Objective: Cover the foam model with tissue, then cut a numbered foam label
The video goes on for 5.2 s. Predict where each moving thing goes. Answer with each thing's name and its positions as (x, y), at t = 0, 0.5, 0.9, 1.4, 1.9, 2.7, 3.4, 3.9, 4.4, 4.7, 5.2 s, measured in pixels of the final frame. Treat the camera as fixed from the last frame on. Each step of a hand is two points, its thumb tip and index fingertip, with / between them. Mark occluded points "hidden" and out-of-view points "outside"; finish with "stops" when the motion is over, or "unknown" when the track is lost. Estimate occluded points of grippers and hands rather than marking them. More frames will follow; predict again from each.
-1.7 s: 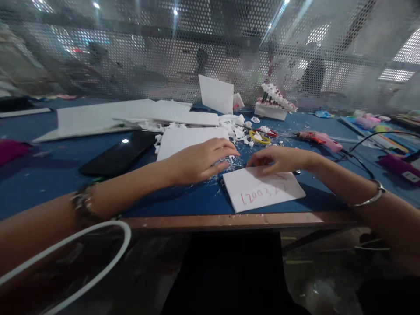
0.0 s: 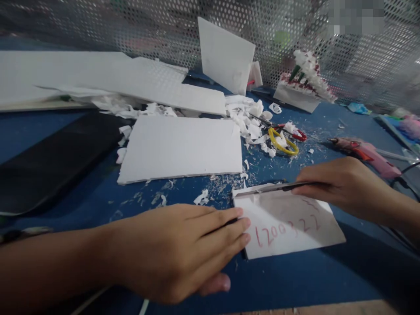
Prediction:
slim metal craft knife: (282, 187) (276, 183) (269, 188) (265, 192) (274, 195) (280, 197) (293, 195) (308, 194) (320, 193) (325, 193) (332, 194)
left hand: (230, 279)/(261, 259) (236, 281)/(250, 254) (235, 274)/(248, 250) (234, 267)/(247, 240) (239, 256)/(253, 240) (223, 258)/(248, 243) (217, 253)/(244, 242) (214, 244)/(244, 239) (213, 237)/(248, 240) (217, 235)/(248, 239) (220, 233)/(250, 237)
right hand: (292, 189)/(303, 195) (300, 185)/(289, 190) (292, 190)/(290, 197) (302, 191)/(277, 194) (300, 194)/(274, 195) (303, 204)/(277, 199) (328, 197)/(290, 195) (338, 195)/(307, 194) (356, 194)/(320, 192) (363, 196)/(323, 192) (372, 197)/(332, 193)

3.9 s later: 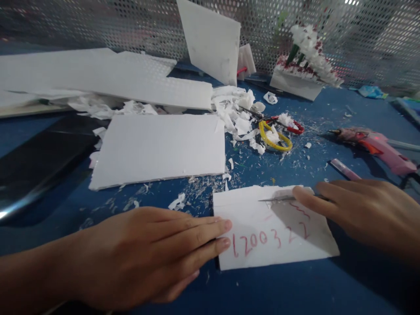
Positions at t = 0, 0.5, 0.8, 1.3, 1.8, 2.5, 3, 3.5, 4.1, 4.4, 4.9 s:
white foam label with red numbers: (273, 227) (271, 227) (270, 227) (267, 225) (267, 224) (269, 219) (271, 219) (270, 217) (267, 214) (234, 201) (244, 133)
slim metal craft knife: (295, 199) (310, 195) (315, 195) (323, 194) (332, 193) (330, 132) (332, 138) (306, 152) (312, 160) (315, 165) (315, 165)
thin white foam strip: hidden hidden hidden hidden hidden hidden hidden hidden (252, 163) (265, 125) hidden
left hand: (188, 253)/(223, 246) (184, 247)/(225, 249) (187, 245)/(226, 247) (192, 243)/(227, 246) (181, 248)/(240, 247) (191, 253)/(226, 244) (192, 252)/(226, 246) (243, 242)/(248, 186) (254, 184)/(238, 177) (212, 164)/(206, 164) (211, 49)/(210, 57)
right hand: (334, 198)/(299, 196) (357, 196)/(315, 193) (366, 197)/(319, 193) (378, 198)/(331, 193) (375, 203)/(339, 200) (340, 154)/(322, 155) (322, 165)/(314, 146) (313, 167)/(299, 149) (299, 179)/(301, 189) (315, 107)/(320, 125) (273, 105)/(254, 112)

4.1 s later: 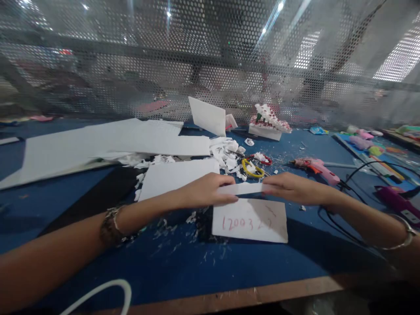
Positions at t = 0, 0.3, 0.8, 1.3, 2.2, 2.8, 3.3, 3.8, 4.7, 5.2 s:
white foam label with red numbers: (250, 220) (228, 214) (231, 169) (259, 140) (265, 128) (252, 129) (252, 132) (254, 135) (252, 129) (252, 129)
foam model with red pillars and pink-dotted roof: (210, 116) (210, 116) (210, 116) (210, 116) (217, 123) (220, 127) (222, 126) (219, 95) (220, 111) (220, 113)
thin white foam strip: (241, 189) (246, 161) hidden hidden (265, 151) stops
left hand: (238, 198)/(230, 197) (213, 190)/(209, 192) (213, 140)/(212, 138) (193, 138)/(191, 132) unknown
right hand: (261, 192)/(267, 199) (264, 154)/(273, 161) (243, 156)/(236, 157) (273, 138)/(271, 143) (271, 124)/(271, 121) (252, 130)/(255, 128) (254, 134)/(256, 135) (256, 131)/(258, 131) (256, 128)/(258, 130) (259, 128)/(258, 131)

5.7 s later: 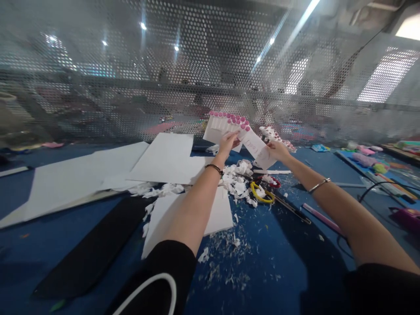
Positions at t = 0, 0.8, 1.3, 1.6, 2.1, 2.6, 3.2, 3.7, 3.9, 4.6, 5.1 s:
white foam label with red numbers: (259, 149) (258, 237) (259, 246) (256, 248) (258, 247) (255, 240) (252, 241) (253, 241) (251, 242) (254, 241) (262, 260)
slim metal craft knife: (293, 209) (293, 209) (293, 209) (293, 209) (294, 206) (284, 222) (267, 251) (266, 254) (262, 252) (268, 235) (283, 201)
foam model with red pillars and pink-dotted roof: (226, 129) (210, 149) stops
left hand: (238, 132)/(238, 132) (250, 192)/(252, 185) (238, 267)/(246, 242) (234, 284)/(240, 246) (228, 274)/(235, 252) (227, 265)/(234, 245) (228, 265)/(242, 249) (228, 264)/(240, 249) (228, 263)/(241, 249) (231, 267)/(238, 237) (233, 243)/(221, 249)
right hand: (262, 148)/(264, 147) (266, 219)/(261, 219) (307, 202)/(301, 200) (313, 209)/(313, 208) (308, 213)/(308, 210) unknown

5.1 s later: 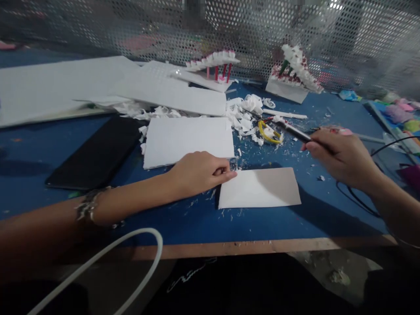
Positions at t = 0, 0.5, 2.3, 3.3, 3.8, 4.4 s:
slim metal craft knife: (299, 135) (260, 166) (290, 169) (281, 173) (289, 173) (305, 175)
left hand: (234, 172)/(221, 176) (221, 196)/(236, 196) (221, 199)/(239, 200) (221, 199)/(240, 197) (222, 197)/(236, 194) (220, 199)/(240, 198)
right hand: (305, 146)/(304, 153) (275, 168)/(279, 171) (303, 174)/(308, 176) (295, 177)/(299, 181) (311, 175)/(309, 180) (320, 178)/(321, 180)

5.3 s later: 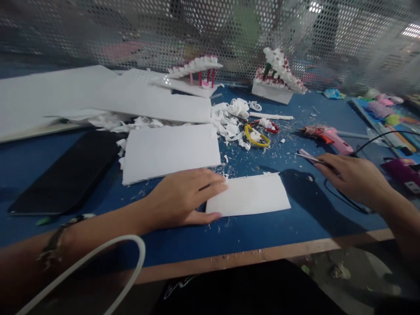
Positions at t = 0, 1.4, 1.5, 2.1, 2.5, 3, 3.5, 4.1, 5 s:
white foam label with red numbers: (248, 194) (233, 179) (233, 178) (224, 171) (224, 174) (219, 162) (215, 158) (205, 162) (219, 152)
slim metal craft knife: (312, 159) (283, 157) (283, 157) (283, 157) (283, 157) (283, 157) (283, 157) hidden hidden
left hand: (222, 210)/(224, 187) (209, 180)/(208, 186) (208, 178)/(209, 182) (202, 171)/(198, 178) (199, 172)/(196, 178) (194, 163)/(201, 162) (193, 164)/(200, 166) (191, 172)/(208, 163) (182, 144)/(182, 143)
right hand: (316, 167)/(316, 166) (246, 126)/(238, 136) (245, 131)/(238, 138) (231, 155)/(251, 163) (255, 106)/(269, 126) (258, 107)/(259, 120) (241, 131)/(234, 136) (237, 141)/(241, 150) (234, 140)/(239, 146)

